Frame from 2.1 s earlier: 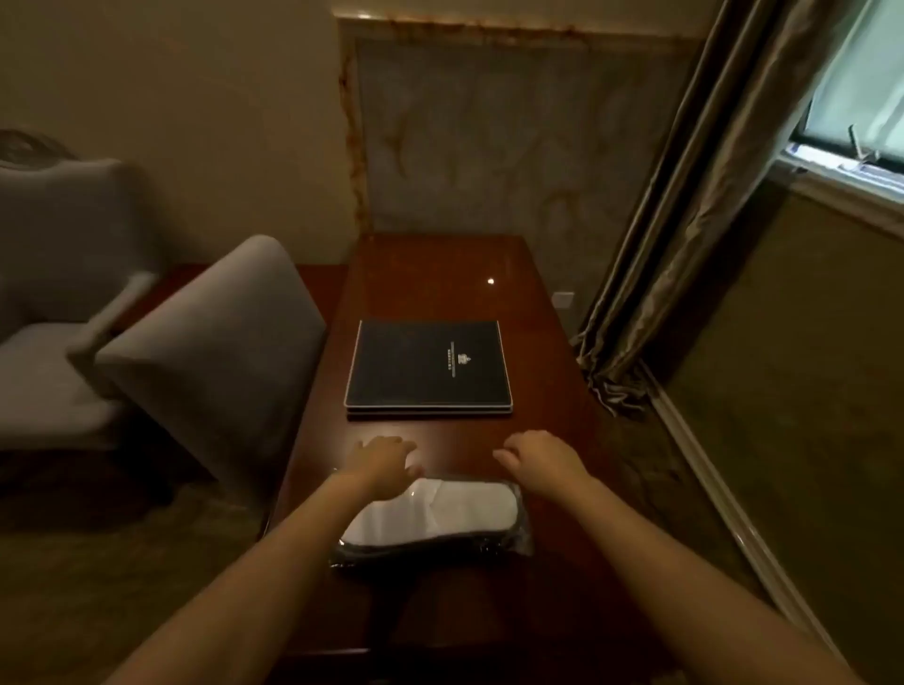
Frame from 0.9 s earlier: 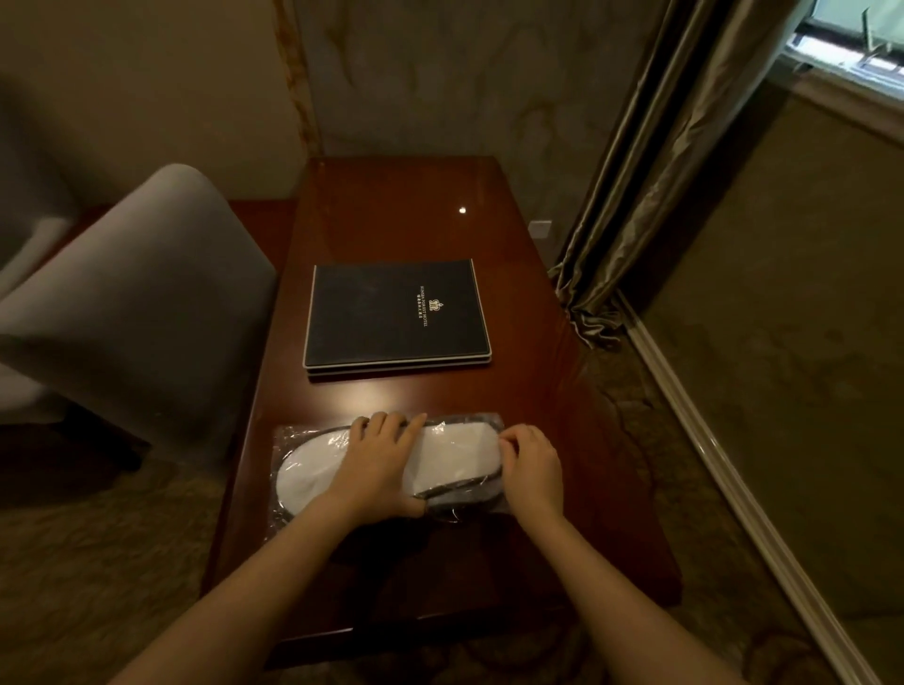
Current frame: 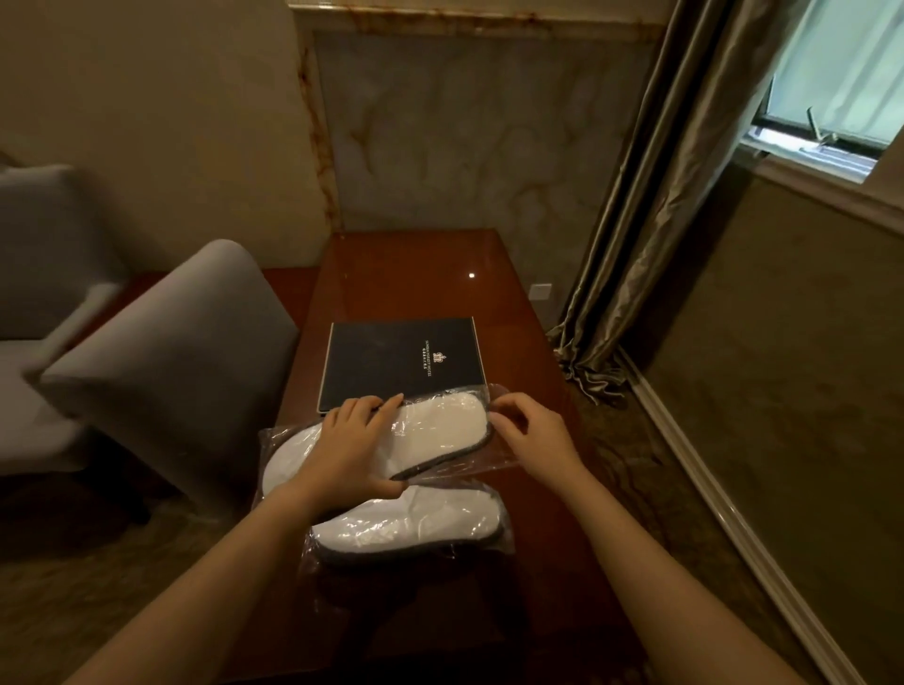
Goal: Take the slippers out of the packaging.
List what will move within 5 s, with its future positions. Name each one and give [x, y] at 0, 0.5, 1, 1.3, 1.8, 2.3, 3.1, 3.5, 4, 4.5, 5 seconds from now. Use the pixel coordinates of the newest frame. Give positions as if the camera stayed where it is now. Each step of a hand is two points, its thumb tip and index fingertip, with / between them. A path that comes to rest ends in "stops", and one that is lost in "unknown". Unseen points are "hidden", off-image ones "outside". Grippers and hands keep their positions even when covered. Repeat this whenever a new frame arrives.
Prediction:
white slipper with dark trim: [395, 442] [393, 445] [430, 435] [479, 374] [510, 322] [439, 350] [440, 384] stops
stacked pair of white slippers: [407, 521] [407, 521] [407, 521] [407, 521] [407, 521] [407, 521] [402, 507] [413, 478] [420, 451] [415, 454] [398, 448]
clear plastic slipper bag: [393, 443] [374, 446] [389, 438] [389, 387] [403, 378] [415, 400] [398, 411] stops
clear plastic slipper bag: [410, 524] [410, 524] [410, 524] [410, 524] [410, 524] [410, 524] [405, 507] [411, 477] [424, 450] [419, 454] [403, 448]
left hand: [411, 484]/[400, 393] [391, 496]/[383, 393] [409, 486]/[412, 391] [391, 438]/[387, 367] [406, 416]/[394, 366] [438, 439]/[408, 379] [432, 549]/[440, 470] [442, 516]/[433, 441] [447, 488]/[437, 401] [437, 497]/[431, 398] [422, 495]/[417, 392]
right hand: [490, 414]/[487, 403] [475, 403]/[475, 391] [459, 410]/[456, 401] [508, 359]/[508, 354] [552, 329]/[559, 324] [475, 373]/[480, 370] [489, 417]/[493, 413] [473, 457]/[486, 451] [534, 400]/[520, 419] [506, 394]/[517, 368] [511, 393]/[514, 391]

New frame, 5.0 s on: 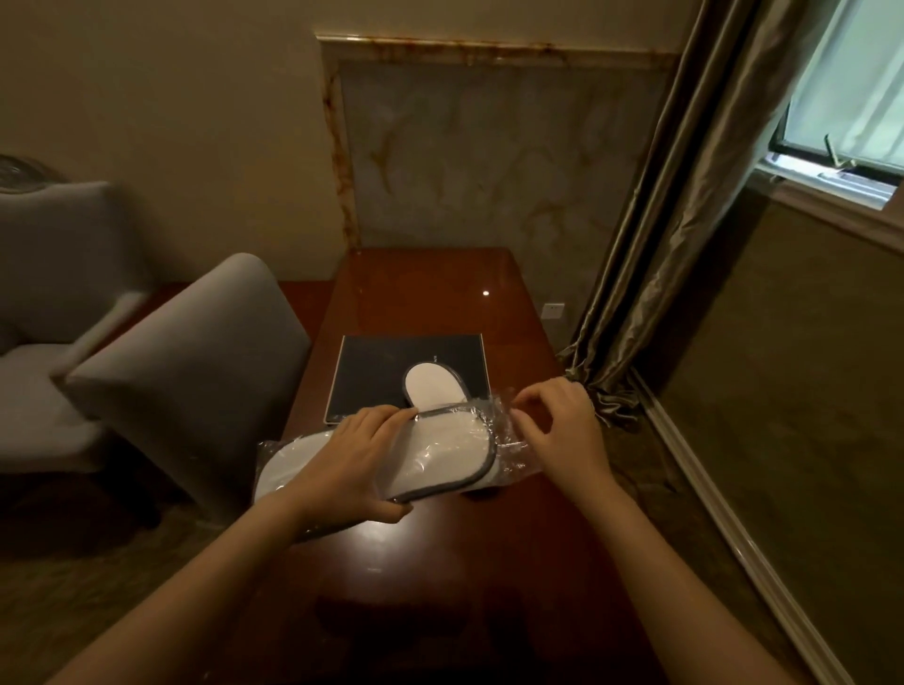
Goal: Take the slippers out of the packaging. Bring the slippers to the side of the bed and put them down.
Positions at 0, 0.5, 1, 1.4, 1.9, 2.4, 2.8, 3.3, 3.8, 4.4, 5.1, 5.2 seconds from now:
white slipper with dark trim: [439, 391] [439, 391] [439, 391] [439, 391] [439, 391] [439, 391] [446, 400] [468, 393] [410, 365] outside outside outside
stacked pair of white slippers: [395, 459] [406, 456] [454, 474] [472, 457] [519, 378] [488, 393] [508, 384] [507, 405] [463, 349] outside outside outside
clear plastic slipper bag: [398, 459] [403, 457] [413, 467] [406, 453] [362, 476] [373, 506] [396, 490] [396, 490] [396, 490] [396, 490] hidden hidden
left hand: [417, 508]/[418, 406] [432, 509]/[432, 402] [433, 524]/[448, 419] [414, 511]/[428, 414] [400, 506]/[406, 446] [428, 490]/[412, 485] [442, 425]/[431, 429] [458, 414]/[429, 423] [394, 382]/[371, 391] outside outside outside
right hand: [511, 410]/[513, 408] [474, 420]/[472, 413] [492, 446]/[491, 439] [489, 431]/[490, 428] [554, 382]/[558, 383] [509, 408]/[515, 415] [531, 397]/[537, 396] [519, 411]/[525, 415] [476, 362]/[475, 357] outside outside outside

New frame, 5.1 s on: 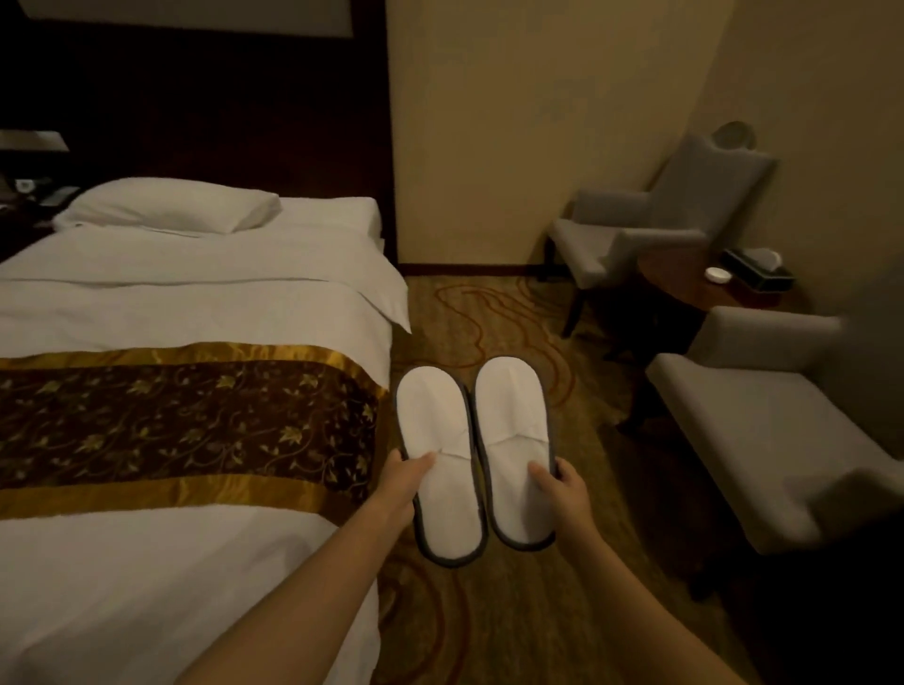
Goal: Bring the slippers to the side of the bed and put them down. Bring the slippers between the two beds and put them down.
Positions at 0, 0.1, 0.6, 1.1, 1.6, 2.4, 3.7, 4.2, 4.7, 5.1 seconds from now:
white slipper with dark trim: [442, 462] [443, 419] [427, 298] [404, 259] [414, 298] [426, 432] [426, 444] [384, 415] [287, 347] [130, 436]
stacked pair of white slippers: [516, 449] [506, 409] [467, 300] [425, 261] [404, 297] [413, 420] [418, 437] hidden hidden hidden
left hand: [439, 454]/[416, 448] [437, 416]/[414, 416] [424, 313]/[416, 319] [398, 279]/[389, 285] [402, 315]/[387, 336] [423, 448]/[414, 452] [418, 459]/[405, 467] unknown
right hand: [529, 462]/[535, 460] [518, 420]/[523, 420] [476, 306]/[483, 311] [434, 265]/[435, 271] [413, 294]/[408, 300] [424, 421]/[418, 419] [413, 451]/[398, 457] unknown

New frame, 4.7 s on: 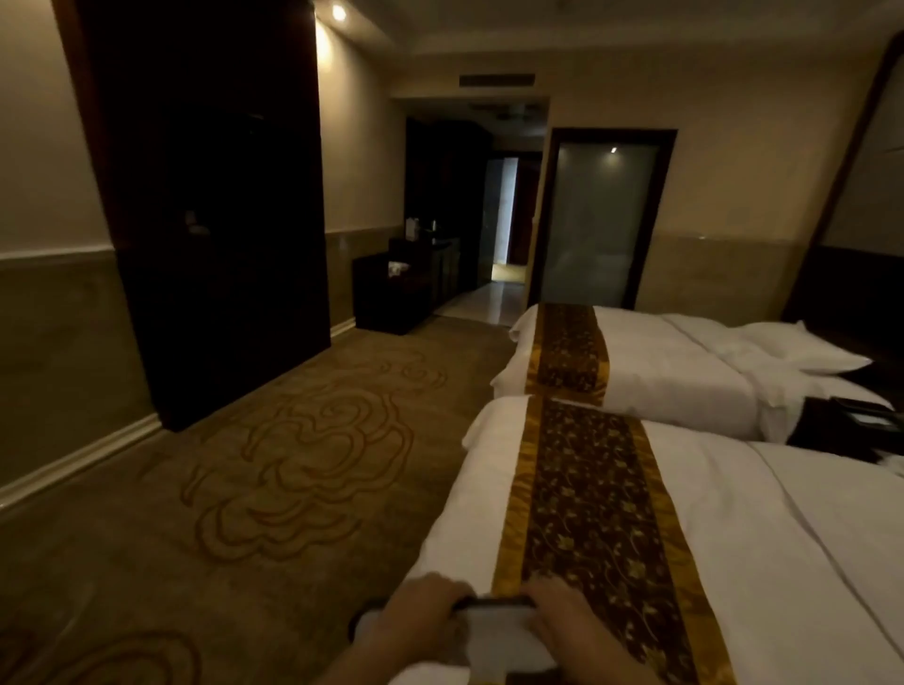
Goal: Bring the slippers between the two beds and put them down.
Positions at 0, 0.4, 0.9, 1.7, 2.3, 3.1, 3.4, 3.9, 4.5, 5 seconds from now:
white slipper with dark trim: [473, 638] [401, 508] [342, 409] [409, 313] [465, 296] [559, 308] [593, 317] [639, 348] [633, 442] [639, 464]
left hand: [468, 623]/[476, 606] [401, 506]/[405, 498] [349, 416]/[353, 417] [414, 321]/[414, 322] [472, 305]/[474, 307] [566, 320]/[569, 323] [599, 332]/[604, 335] [643, 364]/[648, 369] [635, 458]/[638, 464] [628, 479]/[650, 483]
right hand: [527, 607]/[515, 575] [445, 496]/[439, 493] [379, 416]/[379, 415] [432, 321]/[432, 322] [484, 309]/[486, 310] [573, 326]/[575, 328] [607, 335]/[610, 339] [649, 371]/[652, 376] [636, 465]/[639, 471] [648, 489]/[652, 495]

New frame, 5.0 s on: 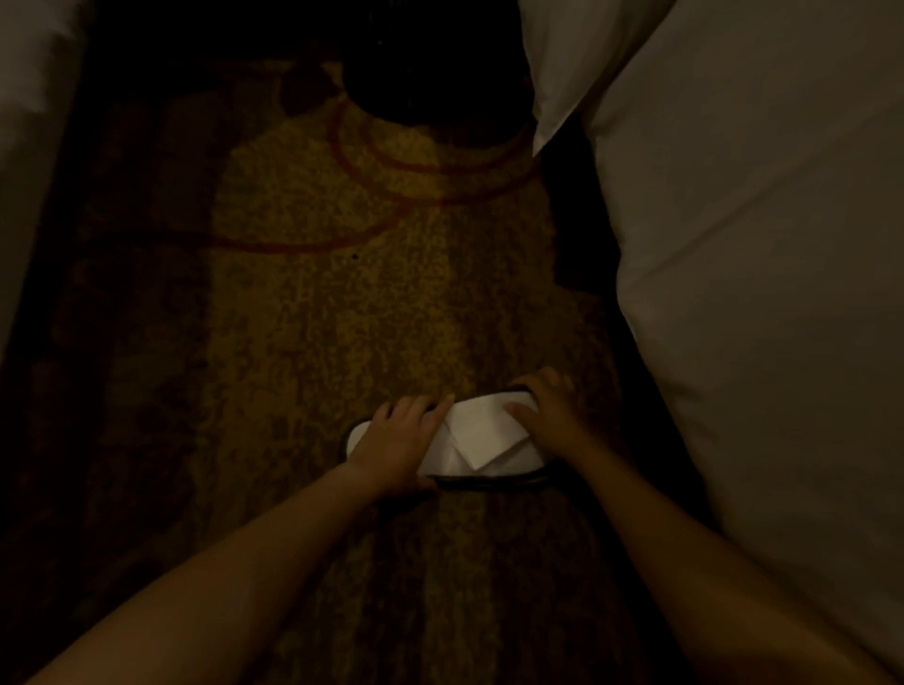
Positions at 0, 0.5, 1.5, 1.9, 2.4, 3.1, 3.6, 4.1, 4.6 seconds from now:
white slipper with dark trim: [452, 439] [462, 345] [459, 340] [459, 340] [459, 340] [466, 337] [474, 283] [466, 326] [468, 324]
white slipper with dark trim: hidden [455, 445] [469, 361] [400, 327] [462, 441] [467, 454] stops
left hand: [445, 478]/[449, 389] [431, 332]/[441, 318] [428, 377]/[450, 358] [410, 329]/[424, 320] [386, 441]/[373, 415] [457, 337]/[441, 288] [455, 284]/[450, 279] [370, 299]/[351, 272] [378, 330]/[356, 310]
right hand: [509, 402]/[512, 386] [533, 368]/[552, 339] [548, 295]/[518, 324] [435, 385]/[435, 362] [522, 414]/[527, 395] [523, 380]/[527, 364] [463, 349]/[474, 336] [522, 329]/[534, 306] [522, 323]/[531, 303]

